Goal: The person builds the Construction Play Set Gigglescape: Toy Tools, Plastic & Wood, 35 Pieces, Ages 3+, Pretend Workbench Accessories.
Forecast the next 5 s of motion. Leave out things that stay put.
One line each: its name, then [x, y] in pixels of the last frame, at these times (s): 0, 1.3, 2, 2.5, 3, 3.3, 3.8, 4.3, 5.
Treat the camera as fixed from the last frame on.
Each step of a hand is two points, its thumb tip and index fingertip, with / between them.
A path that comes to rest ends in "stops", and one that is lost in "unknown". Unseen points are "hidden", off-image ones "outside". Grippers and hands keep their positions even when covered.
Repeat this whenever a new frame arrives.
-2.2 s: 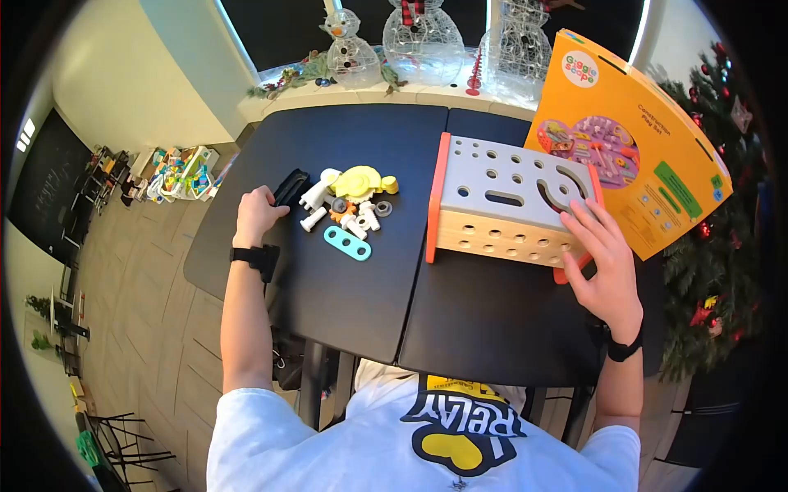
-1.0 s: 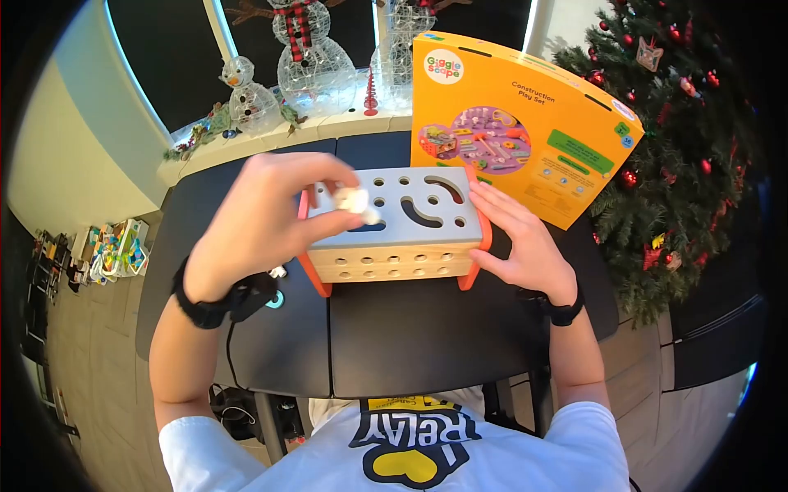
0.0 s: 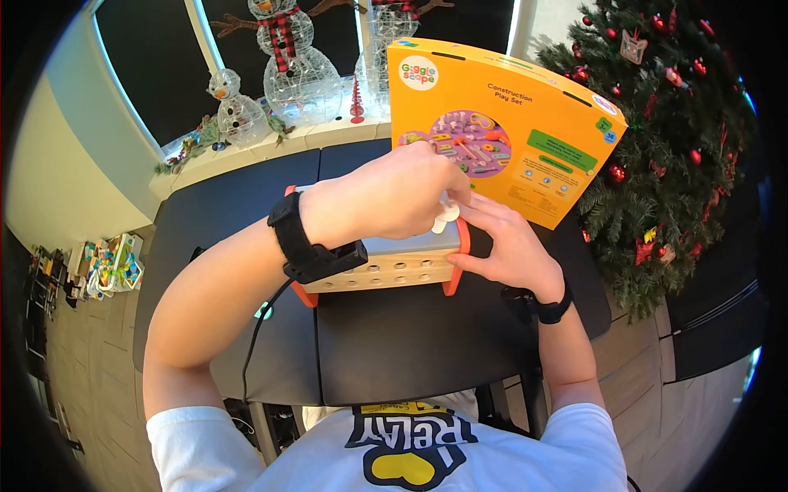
left hand: [449, 210]/[457, 201] [442, 198]/[454, 188] [438, 215]/[428, 206] [452, 218]/[452, 202] [441, 227]/[445, 220] [439, 213]/[432, 202] [459, 231]/[459, 216] [439, 231]/[444, 218] [435, 224]/[444, 219]

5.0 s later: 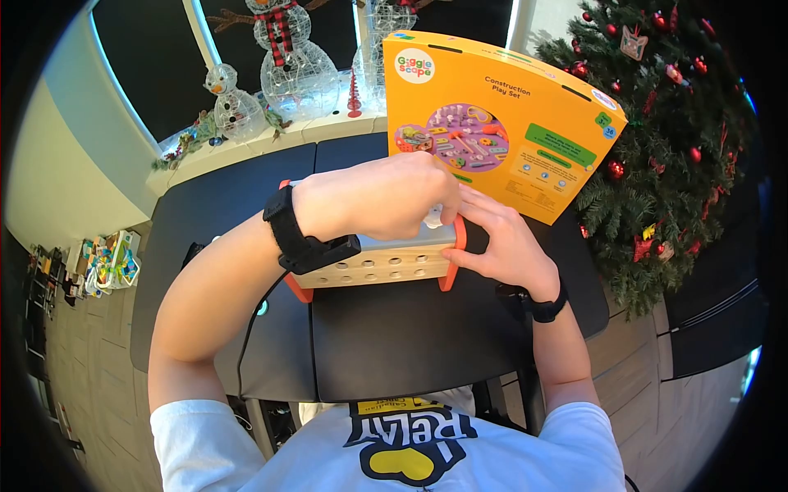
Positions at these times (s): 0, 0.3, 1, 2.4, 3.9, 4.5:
left hand: [430, 218]/[439, 213] [441, 199]/[440, 190] [427, 208]/[426, 202] [427, 219]/[422, 209] [425, 217]/[426, 214] [424, 224]/[418, 215]

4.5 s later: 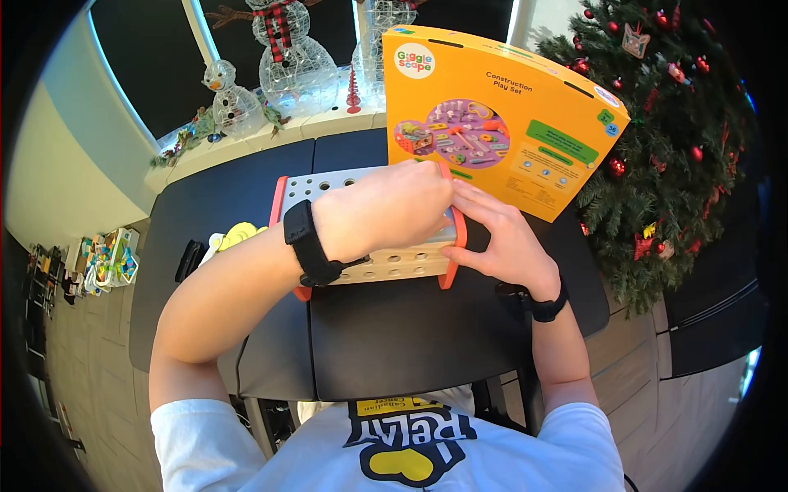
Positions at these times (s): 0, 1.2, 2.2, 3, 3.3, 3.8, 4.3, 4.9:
wooden toy workbench with orange ends: [372, 241] [365, 228] [343, 233] [343, 238] [351, 235] [352, 234] [363, 229] [366, 226]
gray toy bolt: hidden hidden [218, 268] [260, 301] [318, 301] [339, 277] [374, 181] [374, 181]
left hand: [424, 222]/[418, 213] [286, 254]/[312, 203] [230, 269]/[221, 266] [276, 301]/[280, 285] [330, 301]/[339, 288] [350, 270]/[320, 245] [278, 241]/[263, 223] [289, 243]/[279, 199]
right hand: [449, 252]/[448, 191] [459, 268]/[447, 202] [384, 306]/[372, 261] [382, 285]/[367, 241] [407, 286]/[395, 231] [411, 291]/[396, 230] [424, 326]/[438, 256] [441, 317]/[442, 255]

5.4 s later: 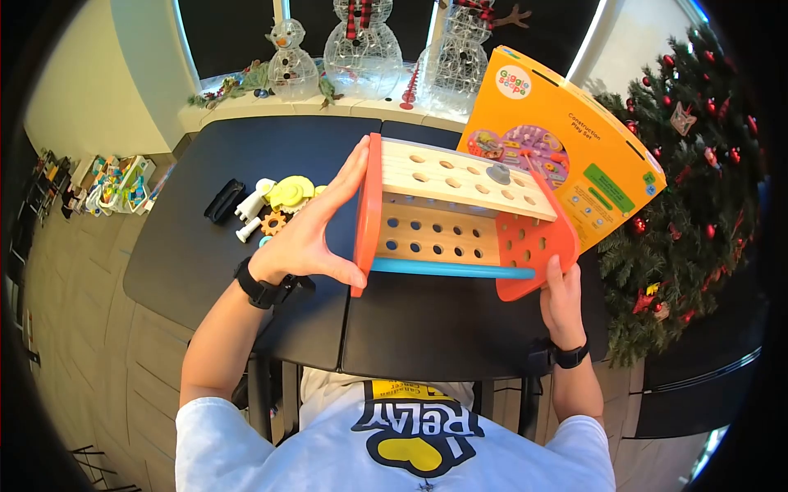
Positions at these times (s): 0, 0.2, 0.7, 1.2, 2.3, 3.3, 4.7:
wooden toy workbench with orange ends: [458, 219] [459, 220] [446, 232] [439, 232] [464, 243] [455, 244] [465, 246]
gray toy bolt: [499, 175] [499, 175] [499, 175] [499, 175] [499, 175] hidden [441, 219]
gray toy nut: [315, 218] [315, 218] [315, 218] [315, 218] [363, 205] [490, 183] [445, 222]
left hand: [363, 300]/[368, 147] [358, 275]/[360, 144] [369, 226]/[358, 182] [383, 236]/[358, 226] [359, 212]/[369, 199] [455, 185]/[449, 173] [438, 211]/[422, 214]
right hand: [555, 255]/[539, 236] [554, 250]/[540, 227] [525, 233]/[528, 183] [517, 194]/[508, 158] [489, 193]/[484, 161] [505, 181]/[497, 169] [448, 219]/[451, 219]

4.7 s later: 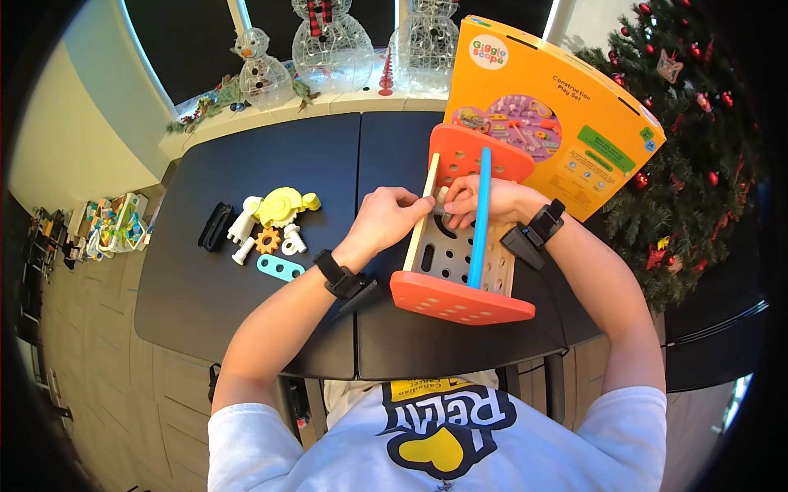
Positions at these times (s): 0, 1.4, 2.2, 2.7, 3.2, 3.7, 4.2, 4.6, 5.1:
right hand: [443, 206]/[447, 205] [446, 204]/[446, 215] [445, 201]/[448, 222] [442, 206]/[448, 213] [441, 213]/[446, 211] [443, 191]/[450, 214] [442, 199]/[448, 219] [441, 204]/[447, 216] [442, 200]/[447, 211]

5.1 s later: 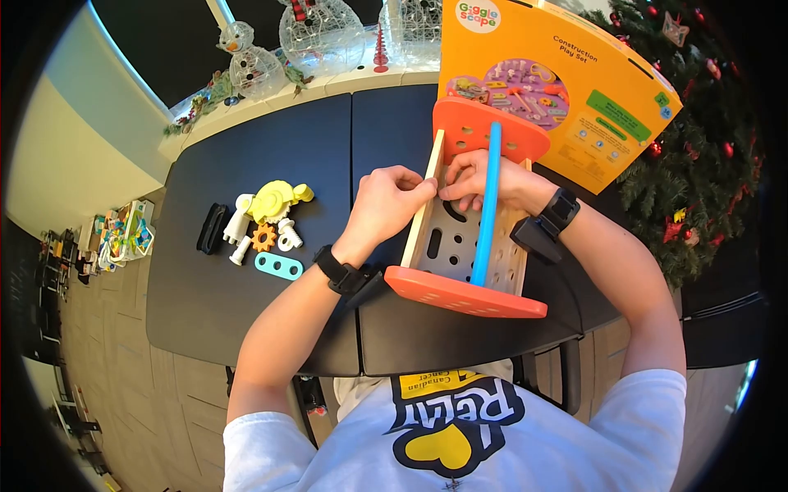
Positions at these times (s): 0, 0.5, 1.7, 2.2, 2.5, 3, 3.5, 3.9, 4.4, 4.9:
left hand: [432, 182]/[416, 187] [434, 184]/[417, 186] [434, 183]/[418, 186] [434, 183]/[418, 185] [435, 183]/[417, 184] [434, 183]/[416, 184] [433, 184]/[417, 183] [433, 183]/[417, 184] [433, 181]/[420, 184] [416, 306]/[419, 278]
right hand: [440, 181]/[447, 191] [437, 181]/[448, 192] [441, 192]/[447, 200] [440, 186]/[445, 198] [443, 183]/[448, 202] [441, 182]/[447, 199] [441, 182]/[448, 201] [439, 191]/[450, 205] [442, 179]/[451, 201] [532, 131]/[529, 120]

